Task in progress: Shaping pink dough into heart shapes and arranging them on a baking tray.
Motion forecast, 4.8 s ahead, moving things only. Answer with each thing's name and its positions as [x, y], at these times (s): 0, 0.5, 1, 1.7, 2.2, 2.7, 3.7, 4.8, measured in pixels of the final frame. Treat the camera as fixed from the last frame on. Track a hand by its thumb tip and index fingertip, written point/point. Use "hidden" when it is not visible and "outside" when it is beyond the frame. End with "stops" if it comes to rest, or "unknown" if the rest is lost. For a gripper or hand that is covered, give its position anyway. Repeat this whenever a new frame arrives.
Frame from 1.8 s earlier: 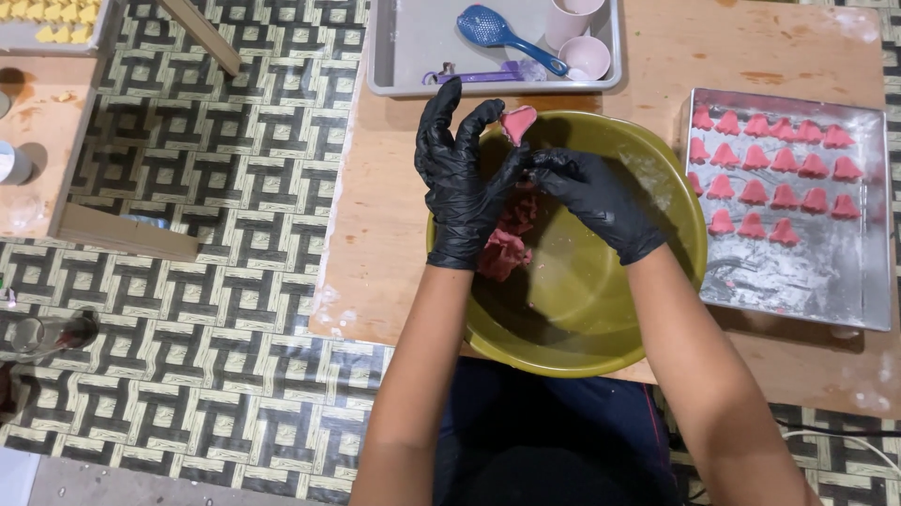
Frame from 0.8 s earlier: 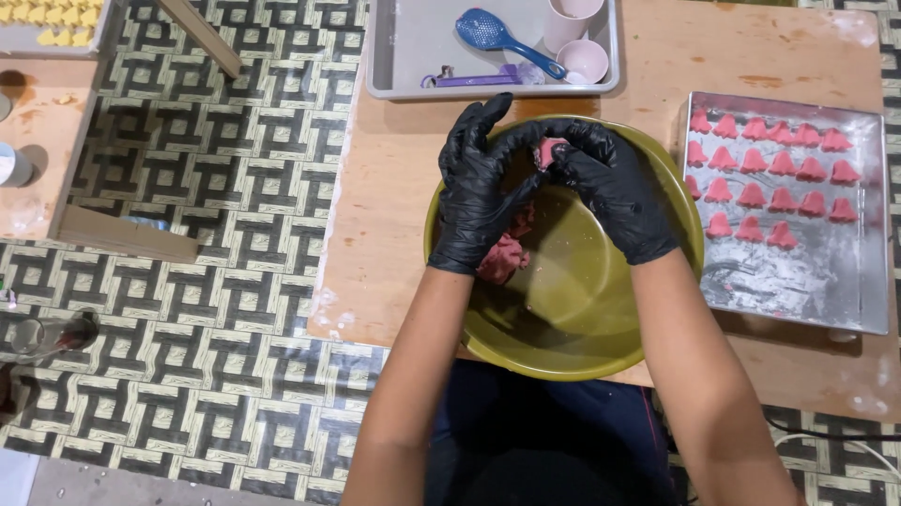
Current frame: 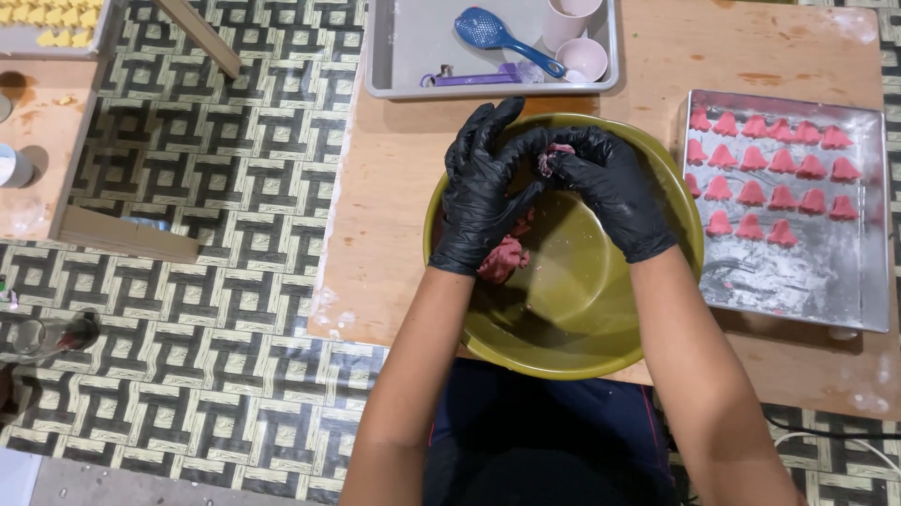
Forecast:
bell-shaped metal cookie cutter: [550, 159] [550, 160] [548, 163] [542, 160] [524, 131] [506, 125] [519, 133] [523, 140]
bell-shaped pink dough cookie: [556, 155] [557, 155] [552, 160] [548, 158] [551, 148] [558, 144] [854, 128] [819, 241]
left hand: [546, 174]/[547, 133] [549, 174]/[550, 134] [553, 177]/[556, 135] [548, 173]/[543, 135] [526, 142]/[502, 108] [511, 141]/[484, 110] [519, 148]/[504, 118] [522, 158]/[513, 130]
right hand: [538, 149]/[533, 138] [544, 151]/[541, 135] [549, 150]/[543, 138] [564, 135]/[552, 135] [578, 145]/[550, 135] [569, 144]/[556, 122] [858, 139]/[869, 108] [822, 239]/[812, 225]

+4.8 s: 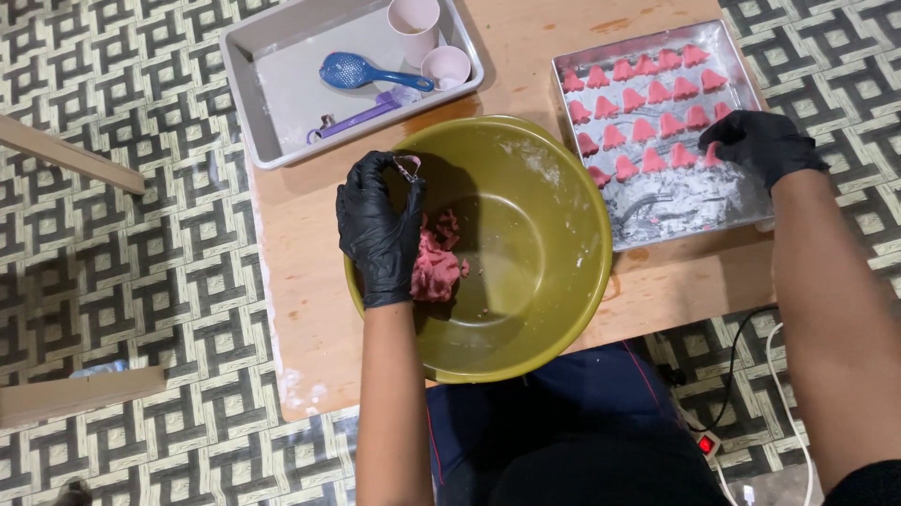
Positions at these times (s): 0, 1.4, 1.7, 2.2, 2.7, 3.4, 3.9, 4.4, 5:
bell-shaped metal cookie cutter: [407, 167] [418, 178] [420, 181] [394, 168] stops
large lump of pink dough: [435, 268] [435, 268] [435, 268] [435, 268] [431, 283] [443, 284] [440, 297] [449, 250] [443, 285]
left hand: [414, 184]/[393, 163] [427, 187]/[404, 165] [432, 190]/[406, 166] [406, 182]/[376, 160] stops
right hand: [720, 149]/[708, 139] [429, 184]/[419, 171] [433, 179]/[435, 172] [426, 193]/[449, 174] [444, 297]/[420, 273] [430, 262]/[439, 255] [438, 281]/[431, 283] [439, 238]/[426, 232] [447, 292]/[437, 286]

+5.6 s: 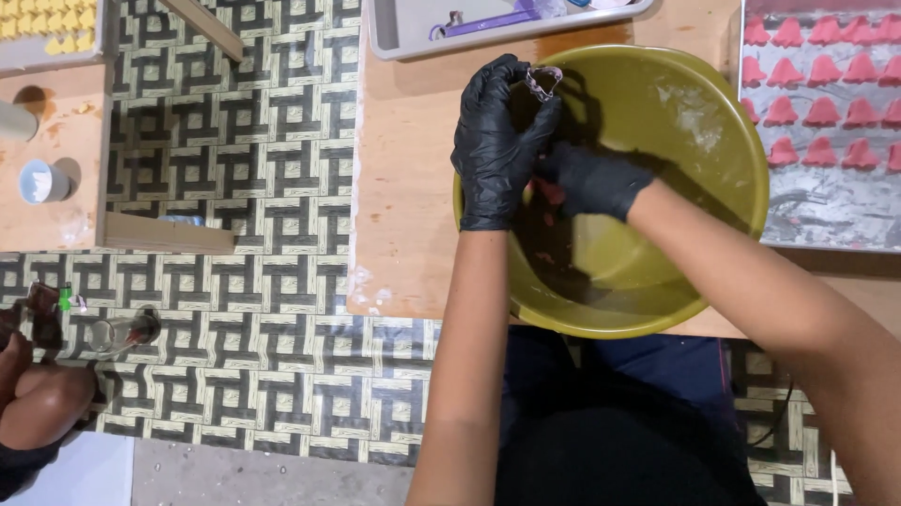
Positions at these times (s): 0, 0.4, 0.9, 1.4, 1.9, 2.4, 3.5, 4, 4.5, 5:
bell-shaped metal cookie cutter: [543, 82] [544, 81] [544, 82] [544, 84] [544, 83] [545, 86] [546, 87] [540, 76] [429, 196] hidden
large lump of pink dough: [549, 191] [548, 246] [540, 215] [581, 261] [547, 247] stops
left hand: [551, 99]/[529, 69] [551, 99]/[529, 69] [551, 102]/[527, 68] [549, 100]/[530, 73] [552, 99]/[531, 71] [549, 102]/[529, 74] [552, 104]/[532, 75] [549, 97]/[519, 65] [442, 203]/[414, 192] [475, 266]/[455, 217]
right hand: [544, 213]/[527, 177] [560, 265]/[530, 268] [559, 146]/[548, 136] [561, 285]/[530, 260] [554, 235]/[558, 211] [548, 220]/[577, 219] [561, 217]/[573, 211] [551, 191]/[536, 183] [577, 208]/[580, 194] [587, 237]/[586, 216]

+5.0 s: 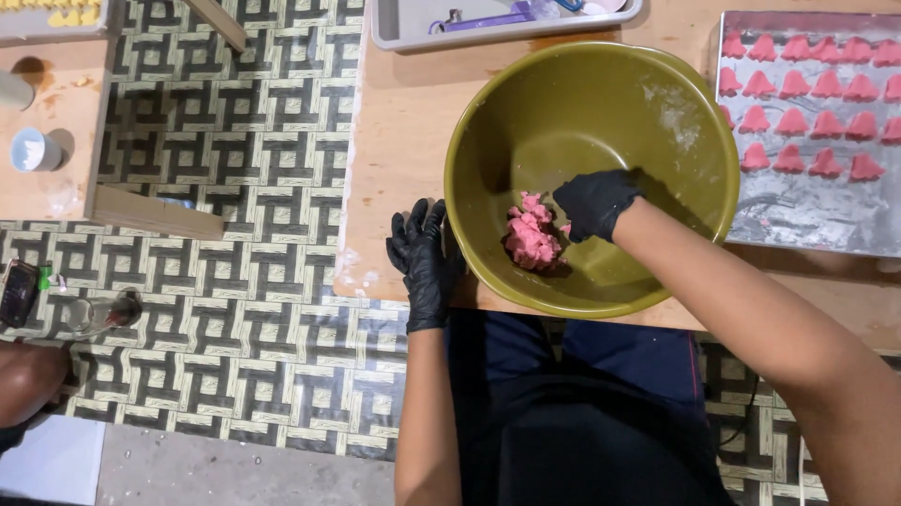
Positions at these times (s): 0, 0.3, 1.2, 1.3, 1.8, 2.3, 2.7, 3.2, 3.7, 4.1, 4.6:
small piece of pink dough: hidden hidden [566, 235] [570, 228] [552, 177] [566, 137] [574, 123] [583, 118] [585, 123] [580, 94] [585, 93]
left hand: [462, 252]/[445, 204] [439, 219]/[412, 185] [516, 66]/[506, 41] [517, 67]/[505, 42] [514, 73]/[506, 49] stops
right hand: [571, 229]/[570, 210] [564, 231]/[570, 219] [557, 229]/[551, 226] [560, 218]/[549, 222] [547, 195]/[534, 172] [561, 142]/[555, 122] [576, 114]/[567, 108] [588, 103]/[579, 101] [588, 117]/[583, 101] [604, 123]/[585, 77] [595, 105]/[584, 70]

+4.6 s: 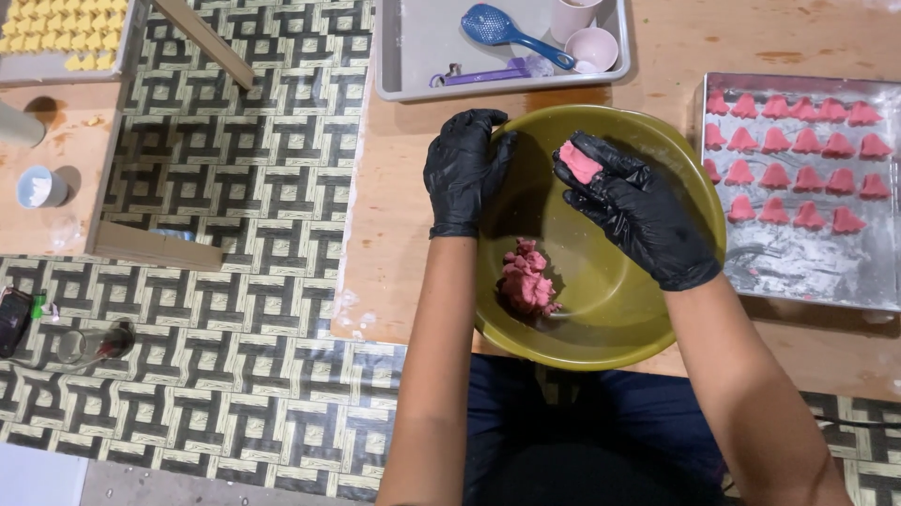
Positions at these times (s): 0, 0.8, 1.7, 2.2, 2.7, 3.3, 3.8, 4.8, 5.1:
small piece of pink dough: [579, 162] [586, 154] [608, 142] [626, 133] [631, 178] [611, 174] [594, 171] [627, 184] [640, 171]
right hand: [588, 174]/[578, 139] [599, 173]/[592, 132] [625, 150]/[612, 132] [639, 150]/[637, 126] [630, 156]/[615, 144] [648, 140]/[654, 204] [606, 164]/[595, 153] [647, 158]/[640, 168] [648, 145]/[615, 144]

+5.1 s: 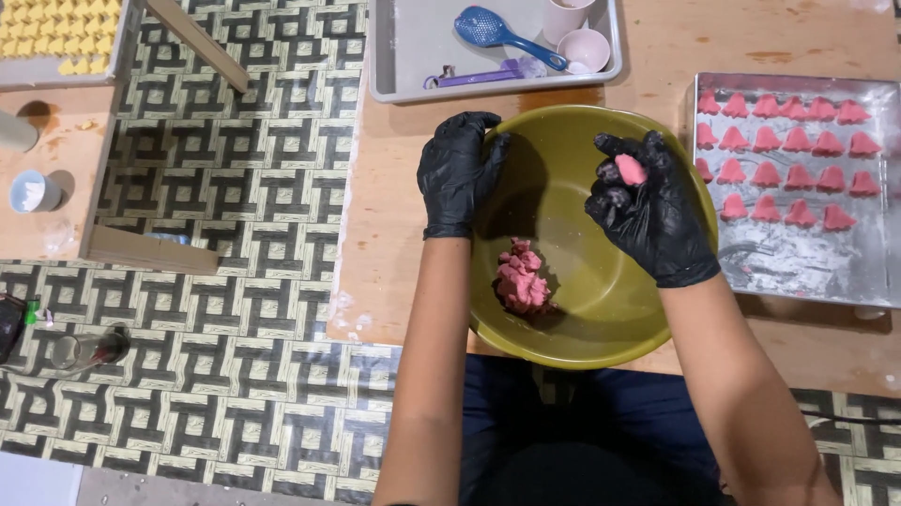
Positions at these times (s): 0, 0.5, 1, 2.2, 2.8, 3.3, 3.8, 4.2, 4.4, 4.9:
small piece of pink dough: [631, 170] [634, 172] [636, 174] hidden [647, 188] [646, 168] [610, 172] [656, 179] [646, 177] [646, 184]
right hand: [638, 144]/[606, 143] [657, 136]/[649, 194] [647, 145]/[628, 136] [651, 138]/[650, 198] [654, 139]/[644, 188] [659, 136]/[611, 131] [613, 168]/[595, 139] [660, 138]/[643, 169] [654, 146]/[638, 162] [650, 143]/[634, 171]

